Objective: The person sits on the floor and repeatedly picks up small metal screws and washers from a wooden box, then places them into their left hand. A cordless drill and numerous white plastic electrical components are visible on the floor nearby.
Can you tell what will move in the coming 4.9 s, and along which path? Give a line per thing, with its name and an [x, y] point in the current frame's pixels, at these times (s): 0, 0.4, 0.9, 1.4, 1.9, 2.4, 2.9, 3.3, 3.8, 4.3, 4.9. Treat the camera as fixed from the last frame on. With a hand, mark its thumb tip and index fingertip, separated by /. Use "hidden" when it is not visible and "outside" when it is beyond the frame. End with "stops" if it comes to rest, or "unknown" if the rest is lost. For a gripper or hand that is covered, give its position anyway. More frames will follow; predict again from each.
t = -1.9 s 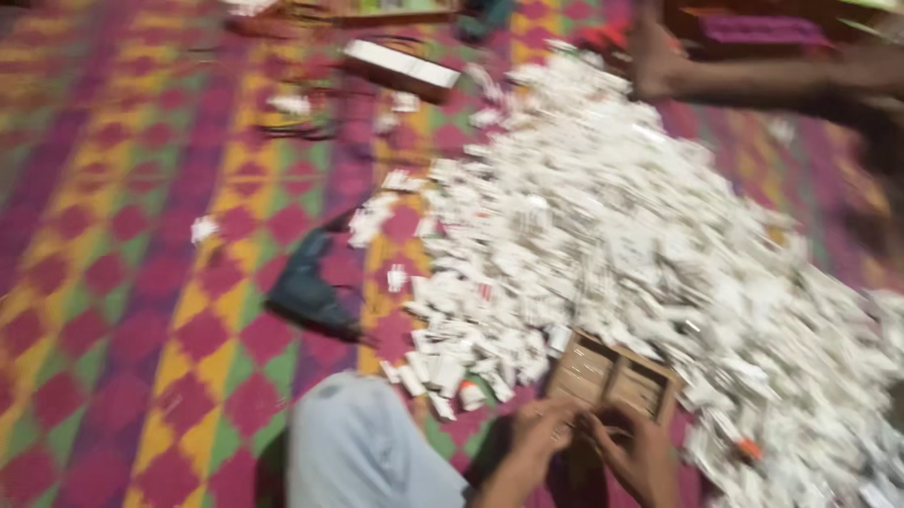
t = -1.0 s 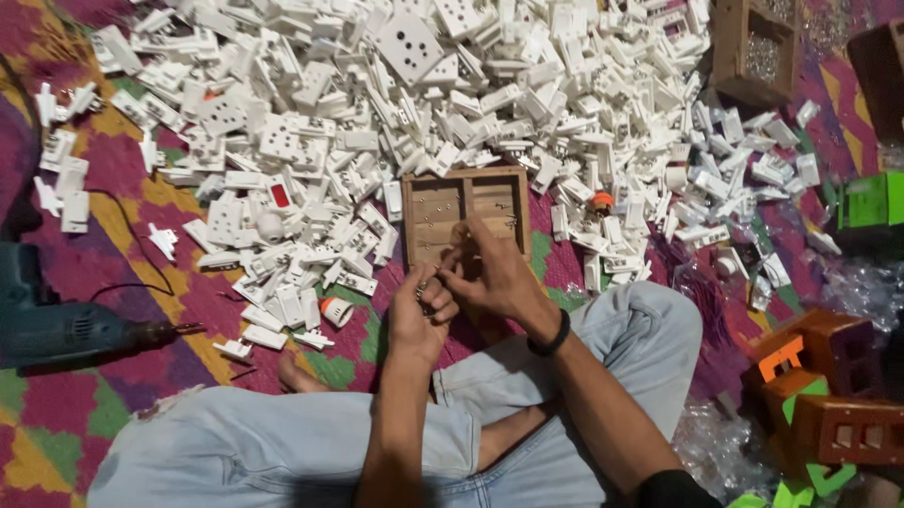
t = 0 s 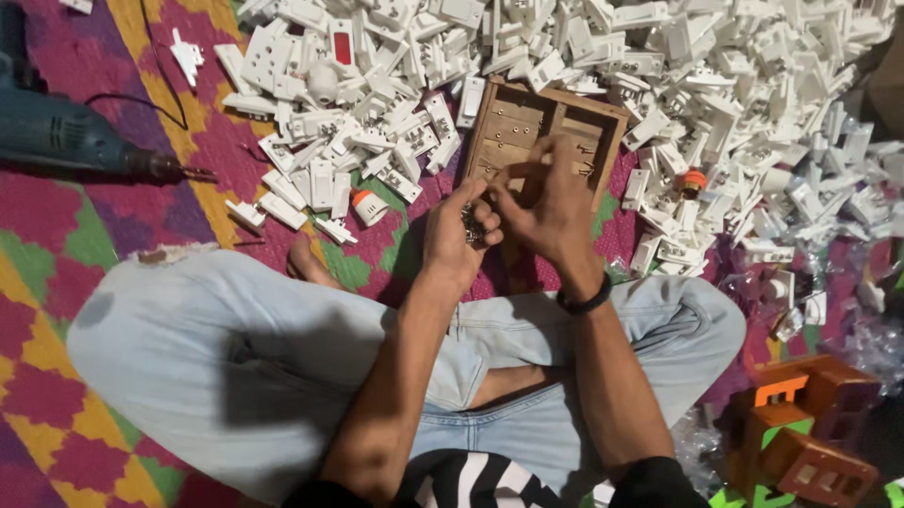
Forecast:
handful of small metal screws and washers: [470, 223] [479, 222] [482, 219] [485, 207] [484, 213] [482, 210] [485, 213] [481, 214] [498, 204] [511, 198] [487, 206]
left hand: [467, 182]/[493, 176] [469, 178]/[496, 172] [473, 175]/[500, 168] [461, 164]/[508, 157] [470, 167]/[512, 161] [471, 172]/[506, 163] [474, 173]/[508, 166] [469, 173]/[503, 168] [518, 174]/[524, 158] [519, 155]/[531, 154] [469, 165]/[510, 155]
right hand: [506, 171]/[548, 146] [513, 163]/[552, 143] [513, 169]/[552, 149] [572, 168]/[589, 153] [508, 224]/[505, 207] [522, 200]/[522, 191] [525, 195]/[526, 186] [528, 173]/[558, 146] [528, 174]/[557, 135] [527, 163]/[556, 119] [525, 212]/[523, 192]

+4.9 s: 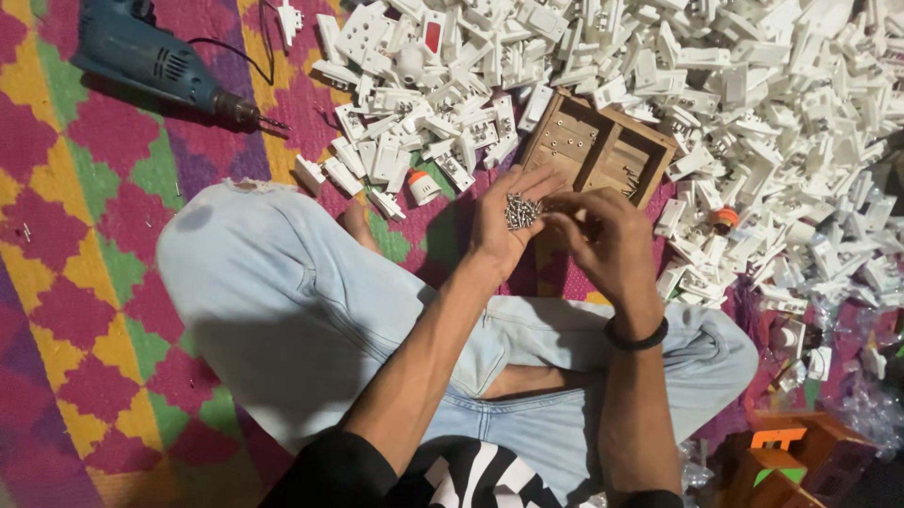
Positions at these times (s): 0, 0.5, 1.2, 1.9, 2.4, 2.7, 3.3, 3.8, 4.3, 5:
handful of small metal screws and washers: [521, 212] [522, 212] [502, 209] [502, 207] [514, 213] [513, 213] [515, 214] [523, 214] [500, 203] [493, 202]
left hand: [514, 169]/[550, 168] [518, 174]/[550, 173] [489, 172]/[521, 164] [484, 170]/[523, 159] [503, 171]/[545, 169] [505, 174]/[542, 171] [508, 178]/[543, 171] [530, 186]/[544, 173] [541, 190]/[542, 180] [535, 188]/[533, 177]
right hand: [562, 219]/[564, 200] [560, 212]/[566, 202] [558, 189]/[600, 171] [617, 188]/[637, 178] [539, 215]/[541, 200] [538, 217]/[546, 205] [549, 203]/[555, 188] [554, 201]/[582, 183] [576, 194]/[591, 175] [555, 194]/[579, 169]

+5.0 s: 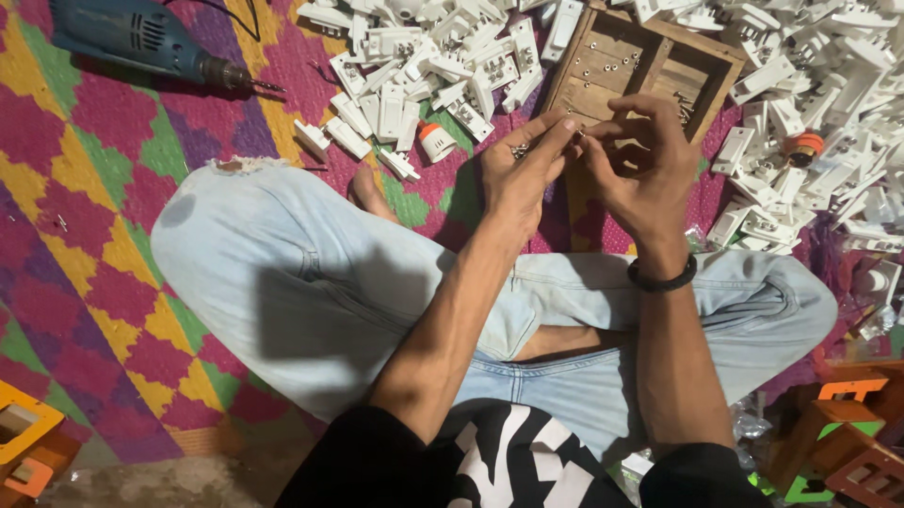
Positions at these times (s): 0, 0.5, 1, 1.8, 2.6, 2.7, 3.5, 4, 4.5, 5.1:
handful of small metal screws and washers: [520, 150] [545, 166] [536, 166] [538, 163] [543, 162] [541, 163] [532, 164] stops
left hand: [567, 129]/[565, 116] [533, 116]/[569, 114] [521, 118]/[553, 115] [526, 121]/[555, 114] [530, 112]/[568, 105] [530, 112]/[568, 106] [520, 120]/[553, 111] [521, 120]/[554, 111] [525, 121]/[561, 108] [519, 119]/[548, 107]
right hand: [590, 137]/[618, 104] [594, 128]/[642, 97] [587, 127]/[631, 93] [589, 124]/[634, 97] [572, 158]/[579, 141] [577, 152]/[583, 138] [593, 117]/[600, 113] [610, 122]/[615, 117] [570, 153]/[577, 137] [568, 145]/[587, 125]

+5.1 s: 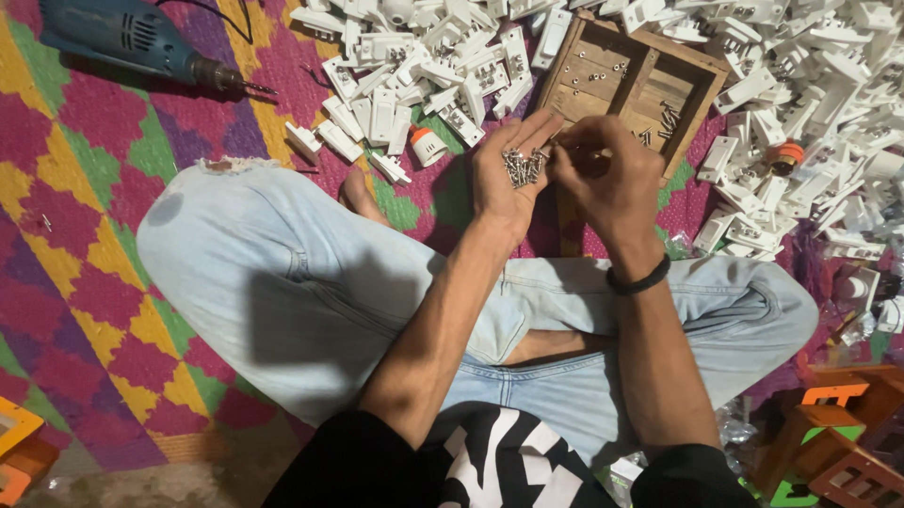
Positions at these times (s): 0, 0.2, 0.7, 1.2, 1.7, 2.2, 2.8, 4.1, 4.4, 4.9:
left hand: [510, 125]/[539, 114] [507, 125]/[541, 116] [504, 125]/[535, 115] [501, 124]/[534, 114] [502, 127]/[534, 114] [506, 126]/[543, 114] [500, 125]/[542, 114] [511, 127]/[559, 118] stops
right hand: [557, 151]/[577, 131] [564, 148]/[600, 123] [567, 141]/[606, 110] [569, 139]/[607, 111] [574, 139]/[610, 109] [583, 162]/[597, 144] [563, 156]/[580, 136] [554, 170]/[554, 151] [558, 174]/[553, 154] [578, 152]/[590, 152]

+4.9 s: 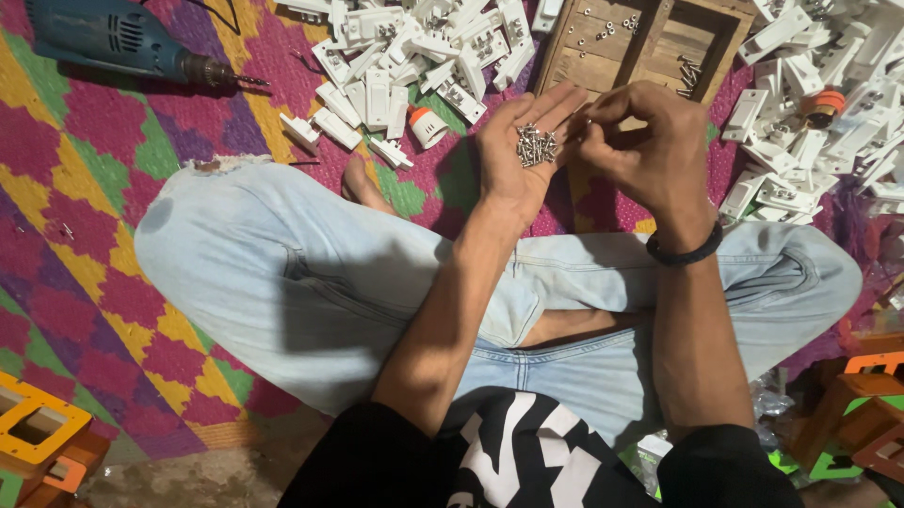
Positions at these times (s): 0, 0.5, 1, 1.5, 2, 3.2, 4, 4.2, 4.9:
handful of small metal screws and washers: [535, 145] [533, 144] [528, 142] [526, 143] [521, 143] [577, 97] [537, 133] stops
left hand: [520, 99]/[568, 86] [521, 100]/[564, 85] [517, 100]/[559, 84] [514, 100]/[554, 79] [507, 102]/[545, 84] [572, 44]/[603, 30] [528, 94]/[564, 76] stops
right hand: [589, 121]/[603, 120] [574, 136]/[608, 104] [606, 87]/[637, 80] [606, 96]/[629, 81] [598, 116]/[619, 84] [595, 69]/[612, 41] [596, 102]/[640, 72] [587, 108]/[632, 77] [577, 148]/[575, 122]

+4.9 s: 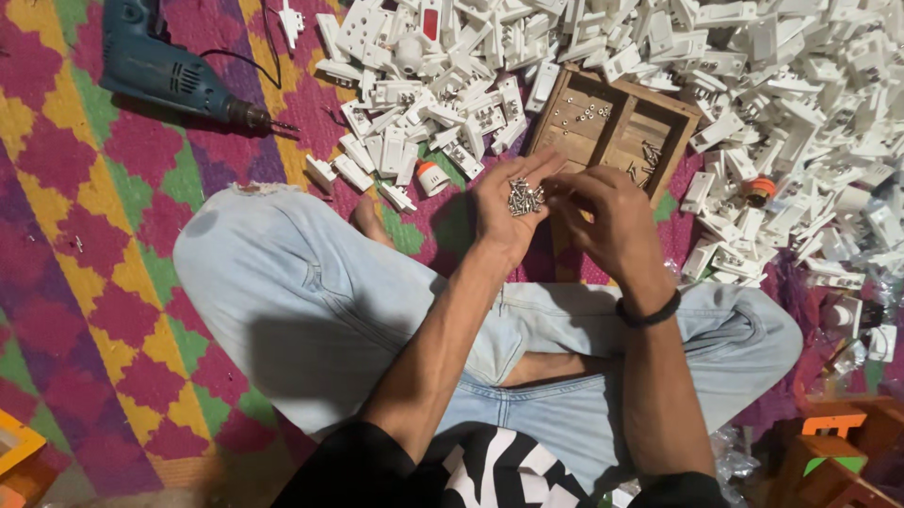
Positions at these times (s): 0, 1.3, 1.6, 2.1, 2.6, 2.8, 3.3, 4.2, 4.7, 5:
handful of small metal screws and washers: [524, 198] [524, 199] [523, 198] [518, 199] [515, 197] [515, 195] [517, 193] [517, 192] [521, 194] [551, 185]
left hand: [514, 162]/[550, 150] [517, 163]/[555, 155] [519, 163]/[555, 154] [513, 164]/[549, 153] [511, 164]/[544, 152] [511, 164]/[543, 150] [513, 162]/[545, 148] [510, 161]/[544, 147] [515, 159]/[549, 147] [556, 185]/[576, 158]
right hand: [558, 205]/[557, 184] [558, 198]/[558, 174] [557, 188]/[563, 172] [556, 192]/[554, 175] [556, 184]/[571, 168] [573, 167]/[604, 155] [581, 168]/[609, 157] [564, 173]/[600, 154] [583, 187]/[585, 169] [569, 202]/[570, 184]

